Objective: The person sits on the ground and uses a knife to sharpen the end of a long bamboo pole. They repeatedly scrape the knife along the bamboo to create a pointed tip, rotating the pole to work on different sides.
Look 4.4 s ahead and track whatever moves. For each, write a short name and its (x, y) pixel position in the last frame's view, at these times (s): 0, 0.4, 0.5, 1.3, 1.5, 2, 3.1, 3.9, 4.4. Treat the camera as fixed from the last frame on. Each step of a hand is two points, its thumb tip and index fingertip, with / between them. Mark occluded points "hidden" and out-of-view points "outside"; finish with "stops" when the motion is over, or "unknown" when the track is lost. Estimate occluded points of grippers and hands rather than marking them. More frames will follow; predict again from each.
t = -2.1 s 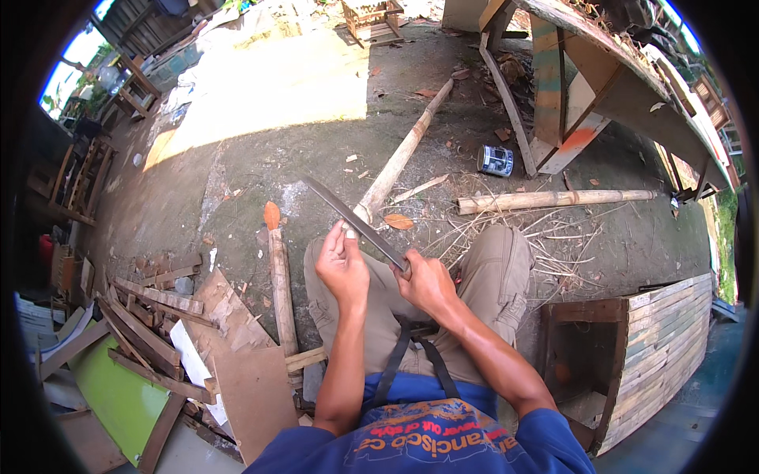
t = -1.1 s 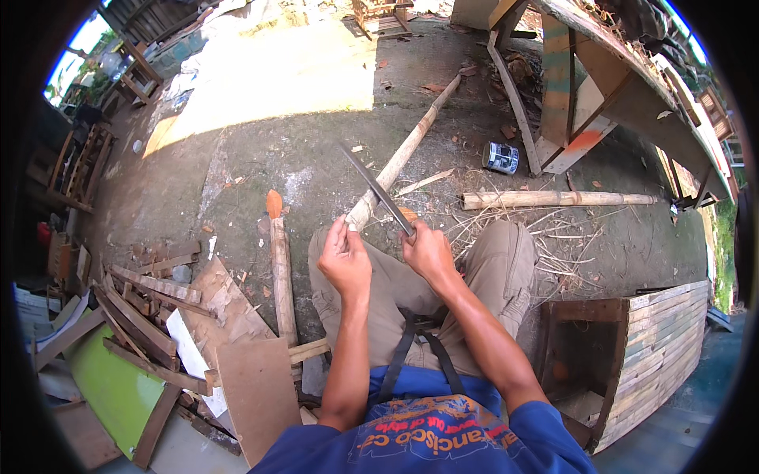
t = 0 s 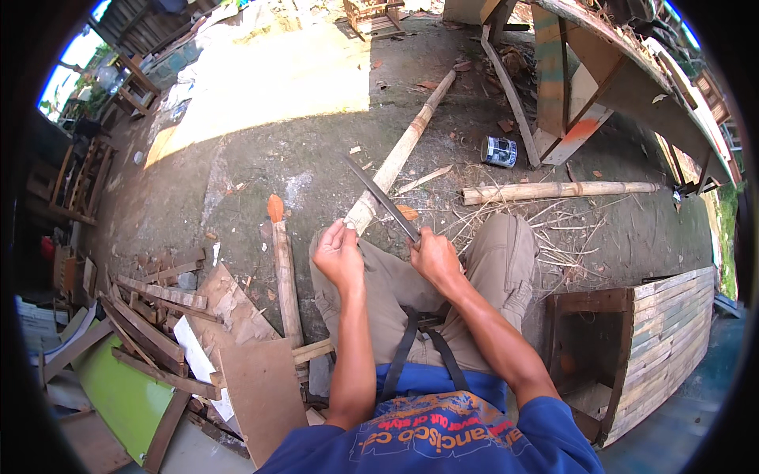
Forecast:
long split bamboo strip: (407, 142) (399, 147) (402, 146) (412, 148) (411, 152) (410, 154) (404, 155) (415, 161) (429, 164)
machete with wooden handle: (389, 205) (375, 233) (374, 225) (367, 241) (365, 244) (373, 243) (404, 221) (416, 222) (422, 227)
left hand: (349, 228)/(340, 220) (341, 229)/(336, 225) (339, 230)/(334, 227) (345, 233)/(349, 230) (343, 237)/(347, 233) (344, 241)/(348, 237) (344, 247)/(352, 243) (379, 249)/(401, 254) (399, 249)/(408, 250)
right hand: (409, 250)/(418, 243) (408, 259)/(416, 250) (410, 260)/(417, 252) (405, 277)/(412, 270) (405, 278)/(410, 270) (410, 271)/(416, 264) (413, 259)/(423, 256) (412, 259)/(424, 263) (416, 260)/(427, 264)

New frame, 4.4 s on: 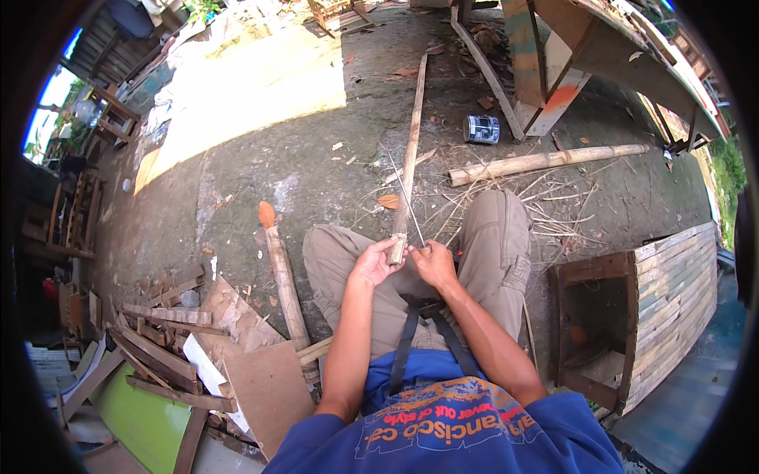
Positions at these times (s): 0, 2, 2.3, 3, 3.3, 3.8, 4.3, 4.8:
long split bamboo strip: (412, 148) (380, 177) (381, 176) (375, 174) (375, 174) (380, 178) (399, 172) (401, 175)
machete with wooden handle: (412, 212) (366, 257) (387, 230) (383, 232) (371, 239) (385, 216) (419, 193) (418, 195)
left hand: (392, 237)/(401, 237) (333, 277)/(350, 273) (339, 273)/(358, 273) (343, 276)/(368, 265) (337, 268)/(364, 259) (348, 268)/(371, 262) (377, 266)/(403, 267) (383, 274)/(408, 274)
right hand: (410, 246)/(422, 249) (407, 282)/(414, 271) (413, 263)/(420, 255) (417, 261)/(422, 253) (418, 261)/(423, 251) (419, 247)/(425, 239) (408, 221)/(413, 235) (403, 218)/(407, 230)

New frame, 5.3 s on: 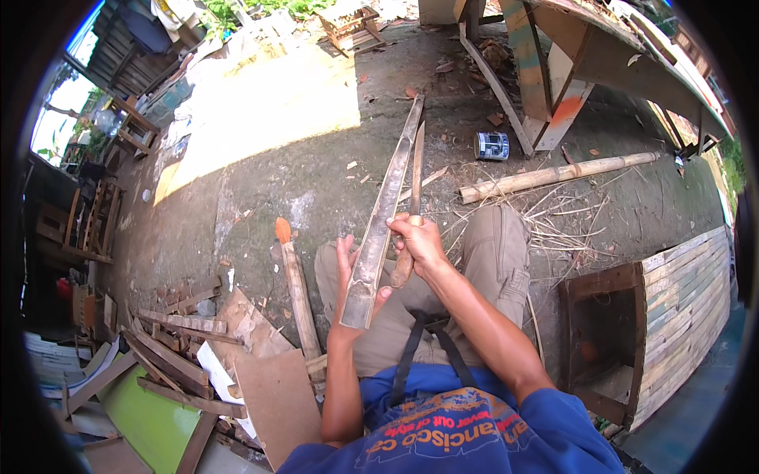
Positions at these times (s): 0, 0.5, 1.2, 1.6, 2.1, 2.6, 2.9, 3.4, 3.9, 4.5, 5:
long split bamboo strip: (389, 193) (268, 152) (229, 157) (244, 89) (264, 93) (254, 111) (262, 99) (220, 54) (262, 20) (241, 47) (233, 57)
machete with wooden handle: (416, 190) (434, 227) (420, 229) (403, 206) (370, 183) (358, 196) (364, 192) (368, 143) (375, 134) (407, 89) (409, 132)
left hand: (391, 280)/(347, 239) (161, 211)/(144, 182) (213, 166)/(243, 137) (223, 96)/(267, 91) (220, 110)/(283, 111) (220, 121)/(276, 126) (242, 119)/(294, 117) (181, 63)/(245, 64) (220, 37)/(288, 52) (200, 52)/(265, 64) (199, 56)/(255, 71)
right hand: (390, 219)/(394, 220) (417, 251)/(419, 260) (411, 261)/(414, 265) (406, 258)/(419, 241) (378, 233)/(384, 227) (384, 253)/(382, 260) (388, 253)/(382, 263) (394, 225)/(375, 234) (400, 210)/(386, 226) (413, 197)/(391, 201) (428, 222)/(405, 228)

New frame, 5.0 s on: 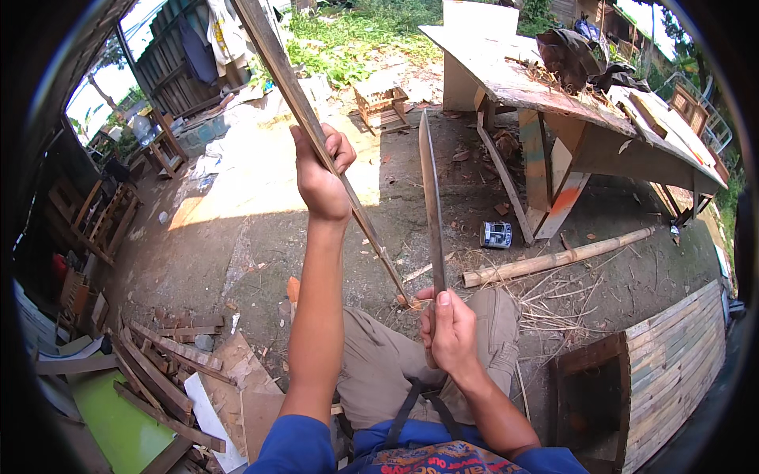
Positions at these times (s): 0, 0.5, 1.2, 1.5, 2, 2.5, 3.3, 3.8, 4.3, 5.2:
long split bamboo strip: (317, 136) (333, 137) (337, 139) (349, 140) (344, 139) (299, 130) (347, 128) (339, 123) (334, 127) (346, 138)
machete with wooden handle: (434, 223) (406, 240) (471, 230) (405, 268) (411, 269) (487, 205) (421, 267) (561, 227) (472, 218) (406, 276)
left hand: (291, 125)/(330, 153) (298, 129)/(350, 151) (305, 129)/(351, 155) (323, 131)/(358, 164) (330, 132)/(354, 165) (280, 113)/(312, 144) (339, 108)/(359, 144) (338, 116)/(354, 149) (326, 113)/(347, 148) (340, 122)/(359, 160)
right hand: (441, 296)/(420, 300) (419, 302)/(409, 312) (462, 325)/(432, 316) (424, 319)/(420, 335) (427, 326)/(421, 335) (468, 301)/(427, 315) (423, 323)/(416, 328) (502, 334)/(453, 322) (471, 307)/(436, 324) (415, 323)/(412, 344)

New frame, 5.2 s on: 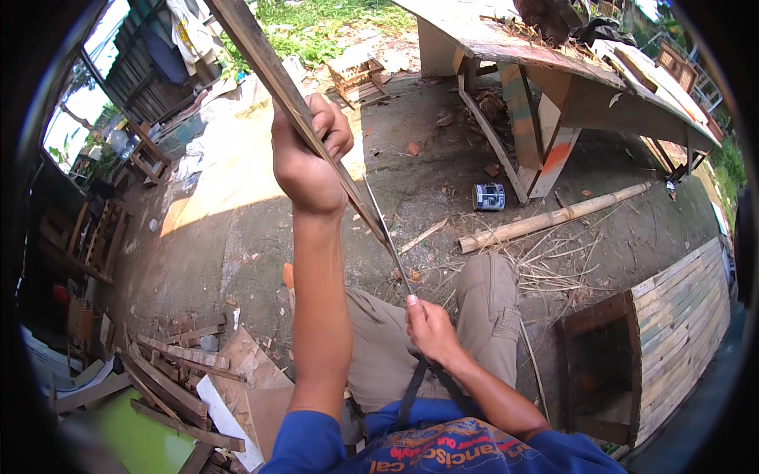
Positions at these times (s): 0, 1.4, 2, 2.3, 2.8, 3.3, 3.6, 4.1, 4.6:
long split bamboo strip: (300, 116) (269, 155) (271, 160) (269, 166) (271, 170) (268, 167) (272, 179) (276, 186) (252, 189)
machete with wooden handle: (394, 251) (429, 250) (501, 415) (505, 416) (378, 271) (382, 278) (386, 280) (404, 286) (376, 278)
left hand: (291, 101)/(318, 137) (227, 118)/(261, 145) (221, 118)/(257, 143) (218, 122)/(253, 146) (211, 129)/(254, 151) (179, 141)/(247, 142) (205, 162)/(261, 161) (217, 182)/(268, 178) (212, 192)/(257, 189)
right hand: (409, 299)/(410, 321) (411, 306)/(412, 318) (426, 388)/(440, 373) (428, 391)/(440, 374) (385, 329)/(396, 328) (387, 321)/(396, 323) (395, 316)/(406, 321) (407, 312)/(416, 313) (386, 310)/(398, 311)

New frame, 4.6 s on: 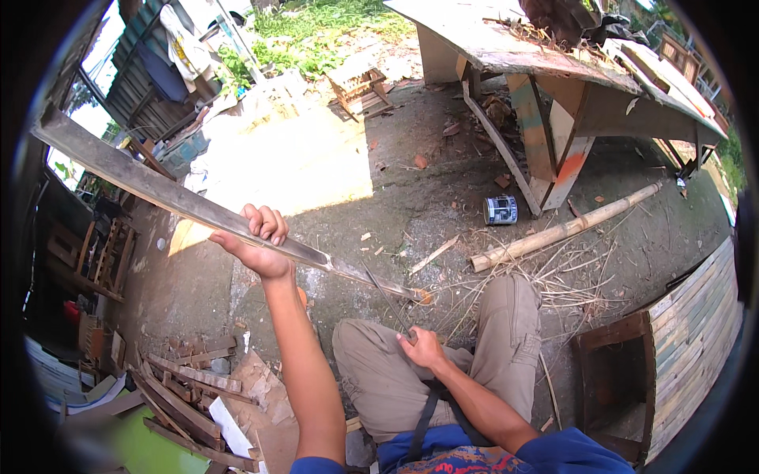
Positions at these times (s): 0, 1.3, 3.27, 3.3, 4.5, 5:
long split bamboo strip: (249, 230) (298, 184) (333, 168) (333, 164) (236, 282) (236, 264)
machete with wooden handle: (389, 302) (429, 310) (425, 209) (428, 206) (417, 306) (409, 310)
left hand: (205, 238)/(255, 228) (265, 180)/(312, 188) (356, 167)/(353, 160) (359, 166)/(357, 159) (215, 275)/(223, 268) (217, 253)/(214, 251)
right hand: (400, 336)/(412, 336) (432, 336)/(437, 339) (413, 283)/(427, 255) (415, 279)/(430, 249) (419, 332)/(426, 316) (419, 338)/(423, 322)

